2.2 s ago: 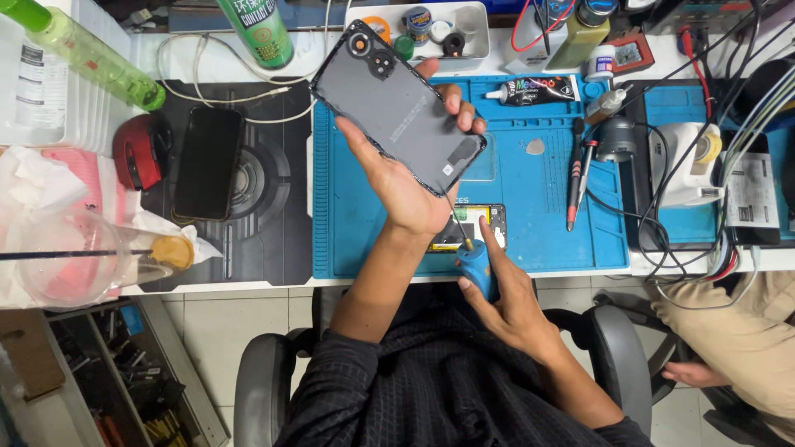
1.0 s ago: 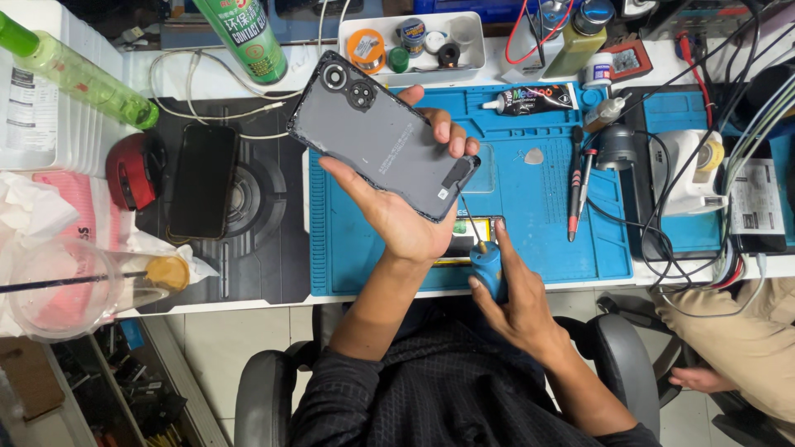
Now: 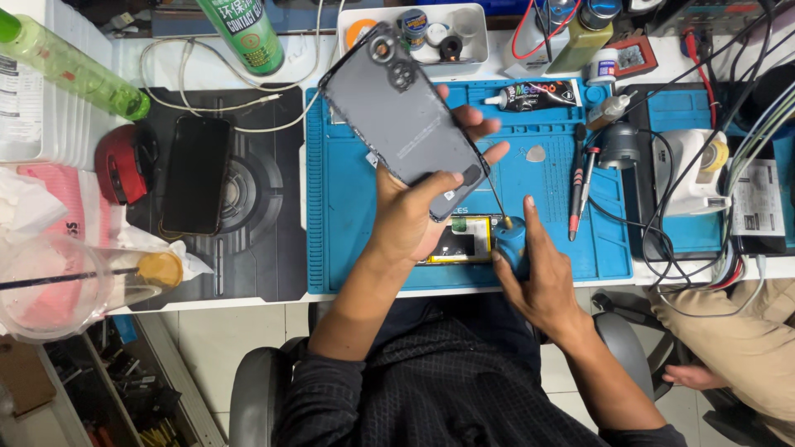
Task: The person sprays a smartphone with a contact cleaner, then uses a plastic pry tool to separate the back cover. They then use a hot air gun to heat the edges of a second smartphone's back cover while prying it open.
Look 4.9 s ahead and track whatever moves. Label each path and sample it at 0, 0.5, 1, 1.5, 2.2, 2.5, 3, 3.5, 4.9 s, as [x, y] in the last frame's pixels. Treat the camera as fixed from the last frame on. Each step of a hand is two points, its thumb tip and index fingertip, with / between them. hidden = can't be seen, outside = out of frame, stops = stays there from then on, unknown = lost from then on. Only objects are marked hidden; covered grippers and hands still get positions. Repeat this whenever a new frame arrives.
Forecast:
gray phone back cover: [402, 120] [438, 116] [427, 119] [439, 136] [423, 119] [405, 116] [415, 122] [415, 121] [402, 122]
blue rotary glue remover tool: [511, 240] [513, 235] [504, 241] [501, 238] [490, 203] [481, 205] [484, 195] [486, 192] [477, 209]
left hand: [465, 172]/[459, 101] [465, 171]/[474, 129] [460, 171]/[469, 132] [469, 186]/[478, 149] [451, 148]/[459, 126] [442, 135]/[439, 108] [443, 140]/[440, 106] [442, 144]/[441, 105] [434, 142]/[427, 102]
right hand: [497, 253]/[533, 198] [502, 251]/[535, 193] [492, 258]/[529, 202] [487, 255]/[528, 198] [475, 224]/[515, 162] [470, 223]/[504, 161] [473, 216]/[506, 151] [477, 210]/[509, 146] [468, 227]/[502, 167]

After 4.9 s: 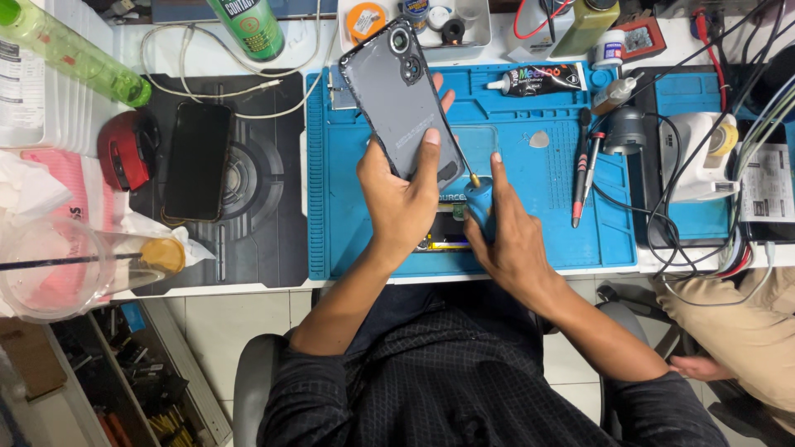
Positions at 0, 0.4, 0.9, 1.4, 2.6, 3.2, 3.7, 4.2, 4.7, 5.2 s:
gray phone back cover: [402, 109] [415, 116] [423, 124] [405, 119] [405, 130] [409, 129] [413, 132] [413, 137] [417, 144] [422, 152]
blue rotary glue remover tool: [479, 199] [484, 183] [487, 172] [504, 184] [480, 196] [484, 192] [485, 190] [489, 193] [510, 197] [490, 194]
left hand: [434, 129]/[427, 89] [443, 137]/[443, 98] [449, 145]/[452, 108] [436, 142]/[436, 106] [426, 123]/[404, 86] [432, 116]/[419, 77] [436, 121]/[423, 83] [434, 128]/[423, 88] [435, 127]/[412, 78] [444, 128]/[419, 87]
right hand: [470, 218]/[504, 156] [473, 203]/[510, 138] [476, 198]/[514, 129] [487, 211]/[533, 144] [472, 217]/[503, 151] [475, 214]/[504, 147] [476, 211]/[508, 145] [480, 214]/[511, 147] [490, 215]/[531, 153] [480, 215]/[513, 151]

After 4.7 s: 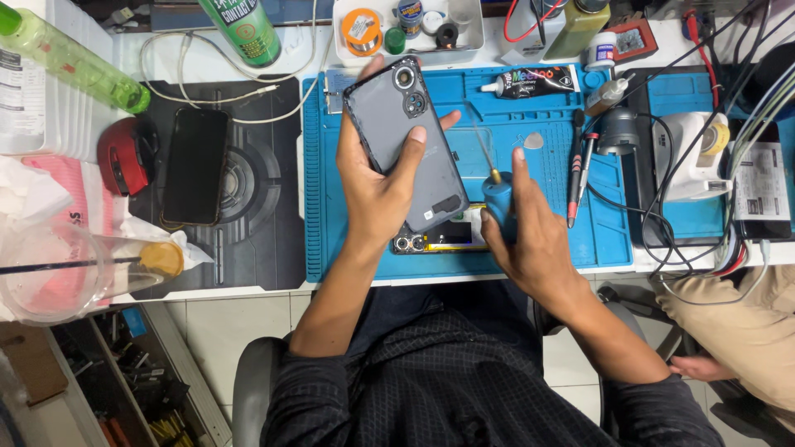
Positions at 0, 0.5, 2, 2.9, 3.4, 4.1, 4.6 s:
gray phone back cover: [405, 144] [410, 151] [412, 158] [414, 165] stops
blue rotary glue remover tool: [499, 195] [481, 193] [475, 207] [477, 198] [480, 205] stops
left hand: [422, 127]/[397, 80] [431, 127]/[404, 88] [431, 131]/[405, 99] [428, 134]/[406, 90] [431, 137]/[409, 91] [430, 138]/[406, 105] [432, 141]/[408, 106]
right hand: [482, 213]/[518, 151] [472, 214]/[501, 149] [464, 226]/[499, 162] [470, 216]/[500, 153] [473, 225]/[503, 162] [466, 231]/[497, 169] [463, 225]/[497, 163]

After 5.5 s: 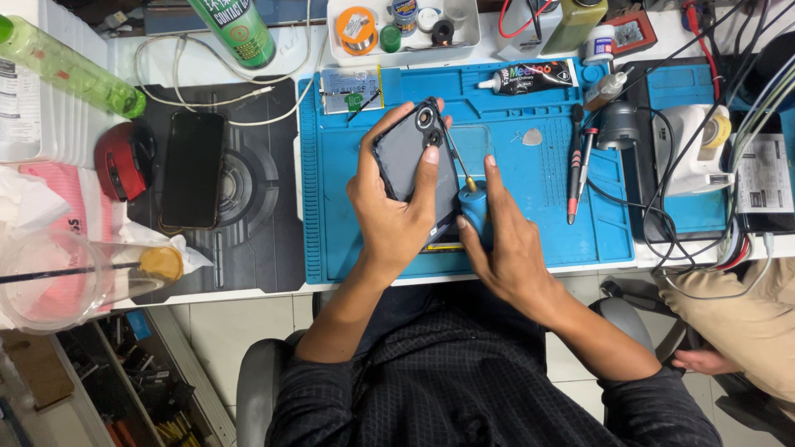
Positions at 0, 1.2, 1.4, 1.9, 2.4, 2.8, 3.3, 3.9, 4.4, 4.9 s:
gray phone back cover: [415, 174] [417, 179] [420, 186] [424, 189] [428, 189] [415, 183] [414, 179] [413, 181] [415, 184] [401, 186]
blue rotary glue remover tool: [473, 202] [474, 191] [478, 186] [482, 195] [487, 194] [499, 197] [478, 215] [474, 214] [484, 202] [506, 197]
left hand: [432, 147]/[408, 109] [437, 151]/[417, 105] [439, 156]/[423, 108] [444, 158]/[431, 112] [449, 160]/[437, 116] [435, 155]/[421, 110] [430, 150]/[409, 110] [429, 151]/[407, 111] [430, 156]/[414, 114] [423, 157]/[418, 112]
right hand: [462, 223]/[498, 160] [463, 212]/[495, 145] [467, 209]/[501, 141] [471, 215]/[507, 152] [474, 213]/[513, 150] [485, 215]/[523, 152] [466, 234]/[496, 170] [463, 232]/[494, 169] [475, 221]/[502, 156] [498, 218]/[511, 153]

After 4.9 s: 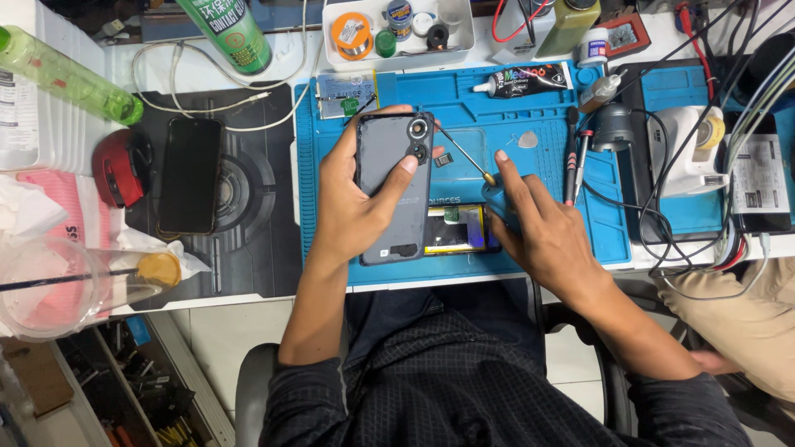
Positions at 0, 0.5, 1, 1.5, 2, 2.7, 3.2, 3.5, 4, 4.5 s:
gray phone back cover: [394, 187] [406, 184] [414, 193] [405, 194] [406, 198] [384, 210] [377, 216] [379, 220] [386, 221] [383, 229]
blue rotary glue remover tool: [499, 196] [484, 195] [482, 192] [493, 193] [496, 192] [504, 205] [497, 209] [493, 211] [484, 221] [493, 214]
left hand: [415, 158]/[409, 113] [426, 153]/[415, 109] [436, 162]/[426, 119] [426, 161]/[417, 119] [429, 171]/[430, 127] [417, 195]/[429, 156] [414, 205]/[427, 165] [416, 213]/[433, 182] [421, 209]/[433, 176] [418, 220]/[431, 190]
right hand: [492, 218]/[504, 153] [473, 215]/[496, 149] [471, 210]/[497, 146] [485, 210]/[501, 148] [488, 210]/[500, 147] [500, 223]/[497, 165] [493, 226]/[489, 168] [489, 227]/[486, 169] [473, 241]/[473, 178] [487, 231]/[483, 173]

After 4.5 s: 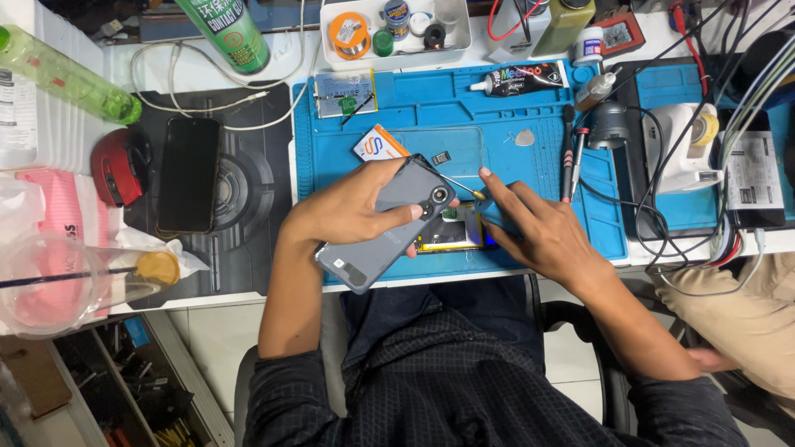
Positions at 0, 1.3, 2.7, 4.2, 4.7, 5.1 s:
gray phone back cover: [385, 223] [393, 211] [384, 224] [374, 220] [372, 220] [365, 225]
blue rotary glue remover tool: [494, 210] [512, 207] [503, 218] [508, 208] [507, 209] [537, 200]
left hand: [420, 215]/[433, 185] [427, 201]/[444, 166] [421, 218]/[433, 192] [413, 227]/[425, 212] [412, 226]/[427, 211] [404, 241]/[422, 228]
right hand: [489, 227]/[484, 169] [504, 227]/[509, 162] [504, 238]/[495, 180] [512, 227]/[493, 173] [517, 227]/[494, 176] [531, 218]/[517, 163]

